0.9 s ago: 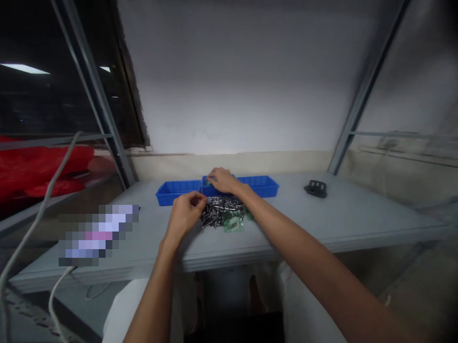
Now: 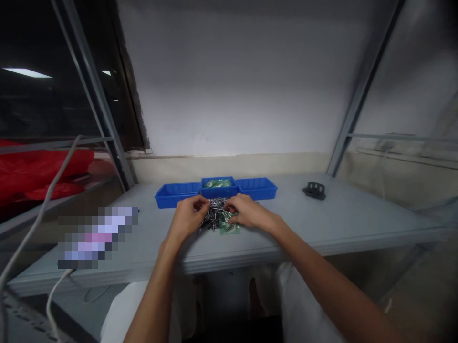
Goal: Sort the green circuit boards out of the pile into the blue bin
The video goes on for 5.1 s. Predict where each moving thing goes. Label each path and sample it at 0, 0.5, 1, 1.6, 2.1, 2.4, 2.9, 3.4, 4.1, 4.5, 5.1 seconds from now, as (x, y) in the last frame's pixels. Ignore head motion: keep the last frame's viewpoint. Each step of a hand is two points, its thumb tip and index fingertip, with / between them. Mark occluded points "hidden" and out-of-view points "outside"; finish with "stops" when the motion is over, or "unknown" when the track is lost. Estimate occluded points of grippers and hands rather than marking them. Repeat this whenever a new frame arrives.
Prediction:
green circuit board in clear bag: (229, 223) (226, 210) (219, 198) (222, 200) (219, 194) (212, 183) (206, 186) (212, 182) (219, 183) hidden hidden
green circuit board in clear bag: (247, 216) (247, 216) (247, 216) (247, 216) (247, 216) (247, 216) (247, 216) (247, 216) (251, 210) (243, 195) (220, 201)
left hand: (209, 203)/(211, 206) (209, 202)/(212, 206) (213, 196)/(213, 199) (215, 200)/(214, 199) (212, 196)/(210, 194) (197, 192)/(196, 190) (197, 195)/(199, 194) (196, 196)/(197, 196) (199, 199)/(201, 199) (209, 200)/(210, 200) (215, 203)/(213, 208)
right hand: (229, 222)/(224, 214) (228, 205)/(228, 206) (223, 194)/(226, 192) (228, 198)/(227, 194) (224, 194)/(223, 187) (218, 179)/(219, 176) (206, 185)/(209, 187) (218, 174)/(218, 180) (254, 217)/(245, 202) (244, 192)/(243, 188) (224, 203)/(224, 200)

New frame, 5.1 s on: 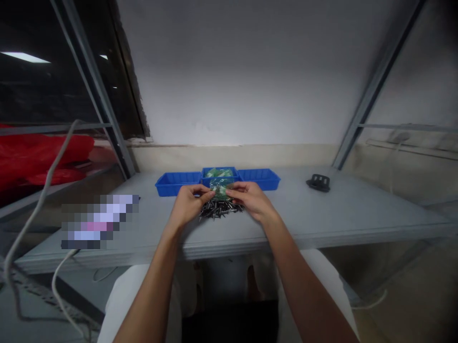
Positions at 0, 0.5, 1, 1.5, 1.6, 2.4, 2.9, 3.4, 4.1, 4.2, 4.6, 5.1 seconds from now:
green circuit board in clear bag: (220, 190) (217, 190) (216, 185) (219, 192) (220, 191) (224, 158) (216, 172) (213, 173) (218, 172) hidden hidden hidden
green circuit board in clear bag: (253, 201) (253, 201) (253, 201) (253, 201) (253, 201) (253, 201) (253, 201) (253, 201) (251, 203) (251, 202) (244, 183) (209, 184)
left hand: (215, 192)/(214, 197) (213, 192)/(210, 197) (210, 189)/(209, 194) (213, 194)/(213, 192) (213, 194)/(213, 192) (200, 181)/(198, 178) (199, 184)/(200, 184) (203, 186)/(205, 186) (203, 186)/(205, 187) (203, 187)/(205, 187) (206, 186)/(208, 186) (205, 183)/(203, 186)
right hand: (225, 192)/(225, 190) (223, 192)/(225, 189) (222, 191)/(224, 189) (227, 190)/(227, 189) (227, 189)/(227, 190) (228, 159)/(229, 154) (223, 170)/(225, 170) (221, 171)/(224, 173) (261, 206)/(255, 203) (260, 204)/(255, 203) (249, 182)/(244, 183) (213, 185)/(211, 185)

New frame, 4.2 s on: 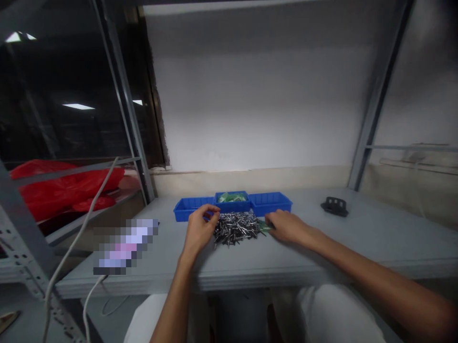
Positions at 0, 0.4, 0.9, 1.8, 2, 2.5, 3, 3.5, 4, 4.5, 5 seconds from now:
green circuit board in clear bag: (266, 228) (257, 210) (226, 211) (235, 216) (234, 216) (238, 185) (223, 198) (223, 201) (224, 198) (234, 197) hidden
left hand: (219, 213)/(221, 213) (222, 212)/(223, 211) (221, 209)/(219, 211) (226, 216)/(226, 219) (226, 215)/(226, 217) (215, 207)/(213, 206) (208, 205)/(208, 204) (213, 207)/(215, 207) (212, 207)/(213, 208) (237, 226)/(233, 214) (236, 230)/(236, 224)
right hand: (275, 229)/(269, 228) (262, 208)/(257, 209) (228, 211)/(226, 210) (241, 214)/(235, 214) (240, 212)/(235, 212) (242, 189)/(239, 189) (224, 197)/(223, 197) (219, 209)/(226, 203) (224, 197)/(231, 200) (264, 219)/(258, 218) (247, 229)/(243, 222)

